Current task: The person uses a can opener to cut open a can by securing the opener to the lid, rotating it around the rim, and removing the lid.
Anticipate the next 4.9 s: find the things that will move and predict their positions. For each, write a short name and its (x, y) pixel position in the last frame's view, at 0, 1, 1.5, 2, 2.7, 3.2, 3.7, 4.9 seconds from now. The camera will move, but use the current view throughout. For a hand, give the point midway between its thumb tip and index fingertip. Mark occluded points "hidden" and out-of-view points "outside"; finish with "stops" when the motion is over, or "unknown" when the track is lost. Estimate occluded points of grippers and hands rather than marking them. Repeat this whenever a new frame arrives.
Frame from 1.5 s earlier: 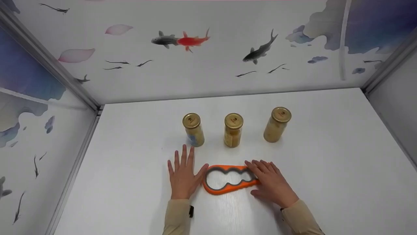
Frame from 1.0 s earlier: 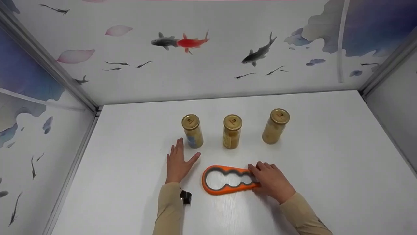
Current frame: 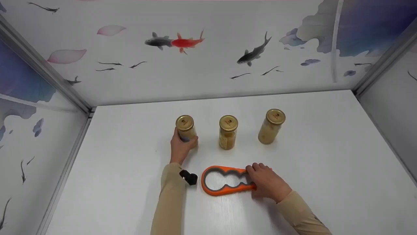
orange and gray jar opener: (230, 180) (235, 164) (235, 153) (234, 148) (214, 162) (216, 162) (219, 165) (226, 172)
glass jar with yellow contents: (187, 133) (181, 146) (188, 152) (204, 161) (218, 173) (220, 174) (222, 176) hidden
gold metal jar lid: (184, 123) (175, 135) (186, 142) (203, 152) (218, 162) (220, 161) (223, 164) (230, 167)
left hand: (194, 131) (188, 143) (197, 149) (213, 156) (228, 165) (229, 168) (232, 165) unknown
right hand: (255, 181) (257, 168) (261, 157) (261, 152) (241, 159) (242, 160) (244, 161) (248, 150)

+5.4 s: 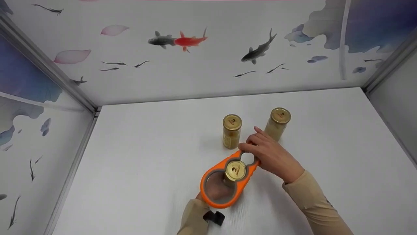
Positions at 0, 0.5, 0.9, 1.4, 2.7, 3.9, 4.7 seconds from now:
orange and gray jar opener: (231, 176) (240, 159) (253, 156) (264, 160) (265, 167) (258, 173) (257, 169)
glass jar with yellow contents: hidden (233, 179) (224, 177) (212, 166) (187, 141) (182, 134) (182, 133)
gold metal jar lid: (236, 170) (243, 157) (257, 155) (268, 159) (269, 167) (262, 172) (261, 169)
right hand: (251, 153) (263, 148) (276, 150) (286, 157) (287, 167) (278, 172) (278, 170)

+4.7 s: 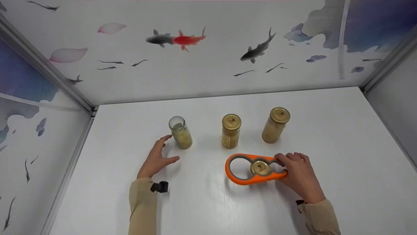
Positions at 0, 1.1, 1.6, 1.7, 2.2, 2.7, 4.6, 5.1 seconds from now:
orange and gray jar opener: (257, 168) (254, 168) (251, 169) (250, 169) (243, 170) (237, 169) (224, 167) (227, 164)
gold metal jar lid: (261, 168) (257, 168) (254, 169) (254, 169) (247, 169) (241, 169) (227, 167) (225, 166)
left hand: (178, 146) (199, 162) (211, 165) (213, 166) (221, 167) (220, 166) (227, 157) unknown
right hand: (277, 169) (276, 168) (273, 169) (272, 169) (266, 169) (260, 168) (246, 163) (249, 161)

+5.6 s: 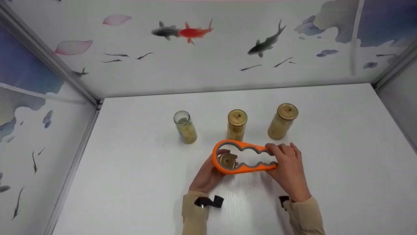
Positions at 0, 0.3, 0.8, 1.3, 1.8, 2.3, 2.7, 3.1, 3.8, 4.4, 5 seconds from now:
orange and gray jar opener: (245, 157) (251, 158) (252, 160) (252, 161) (252, 163) (252, 163) (252, 164) (251, 166) (251, 166) (252, 168) (254, 168)
gold metal jar lid: (227, 161) (226, 162) (221, 162) (216, 160) (207, 159) (196, 156) (188, 156) stops
left hand: (229, 153) (228, 158) (225, 158) (219, 156) (211, 154) (202, 151) (195, 152) (192, 151) (195, 154) (196, 154) (202, 151)
right hand: (268, 158) (273, 159) (276, 163) (276, 163) (275, 166) (275, 167) (275, 168) (275, 169) (274, 169) (276, 171) (278, 171)

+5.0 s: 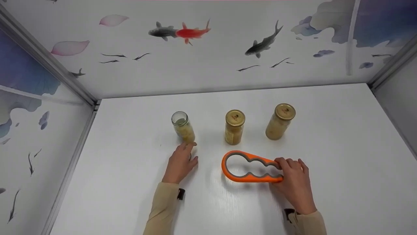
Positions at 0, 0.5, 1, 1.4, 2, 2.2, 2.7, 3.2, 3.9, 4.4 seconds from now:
orange and gray jar opener: (252, 168) (258, 166) (263, 165) (264, 165) (267, 164) (267, 164) (272, 157) (277, 153) (275, 142) (256, 140)
glass jar with yellow contents: (234, 131) (234, 131) (234, 131) (234, 130) (234, 128) (233, 128) (231, 133) (230, 139) (230, 144) (234, 148)
gold metal jar lid: (235, 117) (235, 117) (235, 117) (235, 117) (234, 117) (234, 118) (232, 124) (231, 131) (232, 136) (236, 140)
left hand: (200, 151) (216, 145) (229, 137) (236, 133) (242, 130) (241, 131) (239, 137) (239, 143) (239, 146) (244, 151)
right hand: (276, 171) (282, 170) (287, 170) (287, 170) (291, 170) (291, 170) (297, 167) (303, 163) (301, 152) (284, 146)

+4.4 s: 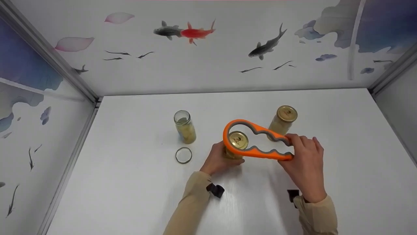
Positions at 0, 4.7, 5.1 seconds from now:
glass jar with yellow contents: (235, 149) (227, 137) (225, 131)
gold metal jar lid: (237, 140) (257, 142) (257, 147)
left hand: (245, 152) (236, 140) (234, 137)

